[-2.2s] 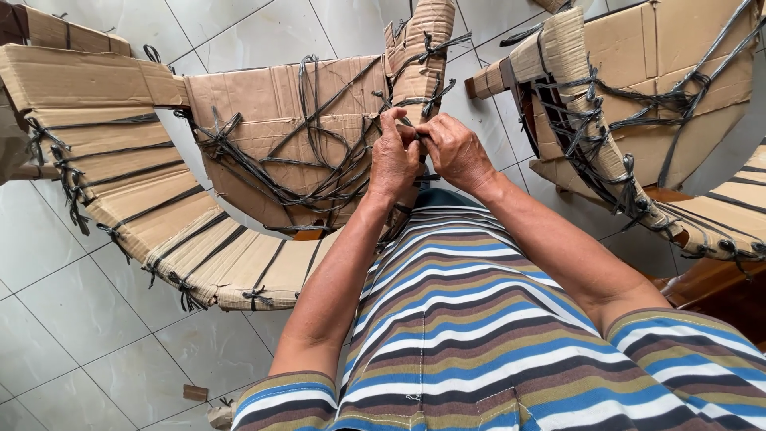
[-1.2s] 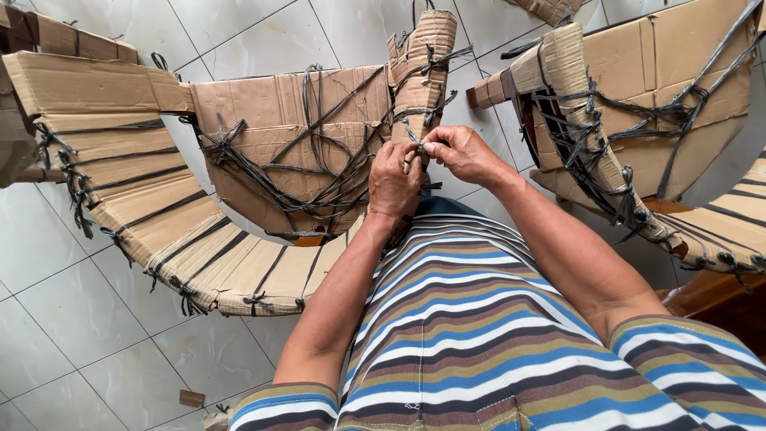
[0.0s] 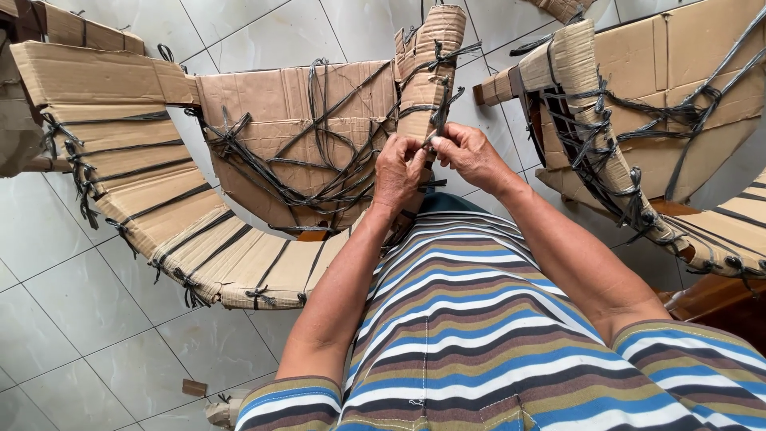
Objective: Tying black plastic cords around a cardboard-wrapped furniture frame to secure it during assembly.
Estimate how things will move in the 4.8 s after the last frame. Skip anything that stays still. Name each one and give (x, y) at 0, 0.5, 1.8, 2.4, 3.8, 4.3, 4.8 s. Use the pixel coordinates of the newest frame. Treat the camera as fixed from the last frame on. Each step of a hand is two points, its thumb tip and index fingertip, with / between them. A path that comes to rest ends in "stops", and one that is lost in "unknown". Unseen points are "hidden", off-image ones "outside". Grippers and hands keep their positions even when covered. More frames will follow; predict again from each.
black plastic cord: (431, 140) (435, 148) (425, 127) (422, 127) (427, 135) (422, 139) (422, 140)
left hand: (423, 147)/(422, 147) (408, 142)/(413, 150) (434, 131)/(436, 140) (429, 128)/(433, 141) (420, 146)/(423, 110) (422, 152)/(421, 149) (424, 150)/(419, 152)
right hand: (433, 139)/(432, 146) (478, 137)/(470, 143) (438, 133)/(437, 134) (429, 137)/(428, 133) (432, 141)/(433, 146) (427, 144)/(424, 147) (431, 141)/(434, 142)

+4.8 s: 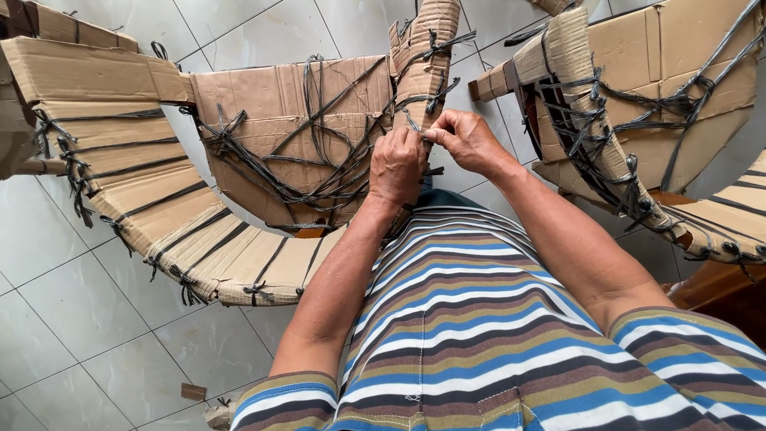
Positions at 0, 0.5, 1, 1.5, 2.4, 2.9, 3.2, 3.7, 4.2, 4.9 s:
black plastic cord: hidden hidden hidden hidden (318, 121) (318, 121) (318, 128) (271, 107) (230, 253) (213, 349)
left hand: (421, 141)/(416, 144) (389, 168)/(382, 153) (372, 233)/(375, 222) (332, 269)/(330, 254) (181, 251)/(130, 254) (185, 250)/(136, 251) (185, 248)/(137, 248) (184, 252)/(134, 254) (185, 264)/(138, 260) (158, 312)/(193, 313)
right hand: (428, 133)/(431, 134) (470, 138)/(473, 148) (486, 240)/(489, 242) (460, 271)/(462, 272) (341, 143)/(339, 139) (344, 159)/(346, 148) (338, 164)/(340, 141) (289, 99)/(277, 92) (277, 251)/(270, 223) (264, 367)/(264, 354)

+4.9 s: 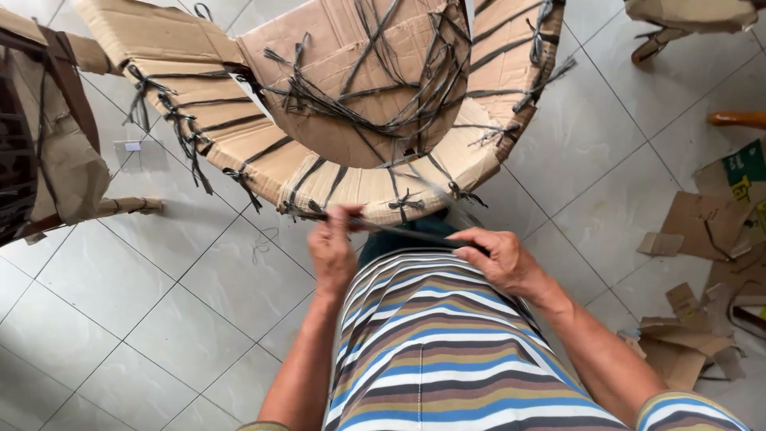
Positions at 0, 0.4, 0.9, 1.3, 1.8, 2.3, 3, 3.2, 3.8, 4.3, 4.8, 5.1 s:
black plastic cord: (407, 232) (421, 235) (421, 235) (445, 261) (376, 157) (379, 163) (372, 162) (388, 205) (391, 210) (399, 218) (395, 219) (392, 212)
left hand: (337, 206)/(366, 207) (297, 192)/(329, 204) (402, 206)/(416, 220) (357, 156)/(356, 157) (361, 162)/(357, 169) (365, 168)/(365, 172) (383, 165)/(382, 169) (393, 202)/(390, 202) (386, 220)/(376, 222) (401, 217)/(384, 214) (398, 210)/(384, 207) (400, 210)/(381, 205)
right hand: (458, 249)/(450, 239) (534, 255)/(528, 240) (446, 256)/(434, 253) (453, 282)/(447, 281) (380, 217)/(374, 215) (370, 212)/(369, 206) (380, 252)/(371, 253) (388, 251)/(382, 253) (395, 215)/(394, 219) (398, 228)/(406, 224) (400, 236)/(401, 228) (383, 215)/(402, 209)

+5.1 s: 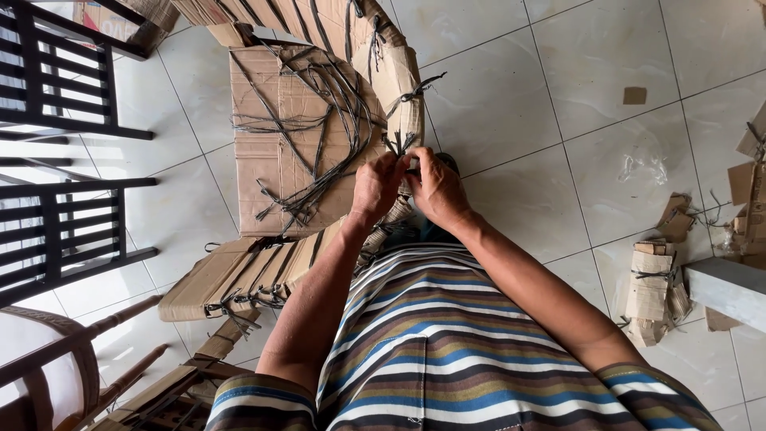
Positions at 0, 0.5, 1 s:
black plastic cord: (408, 168) (402, 169) (403, 182)
left hand: (410, 160)/(401, 177) (402, 157)/(397, 173) (395, 178)/(400, 169)
right hand: (407, 178)/(408, 157) (402, 178)/(403, 172) (404, 182)/(405, 189)

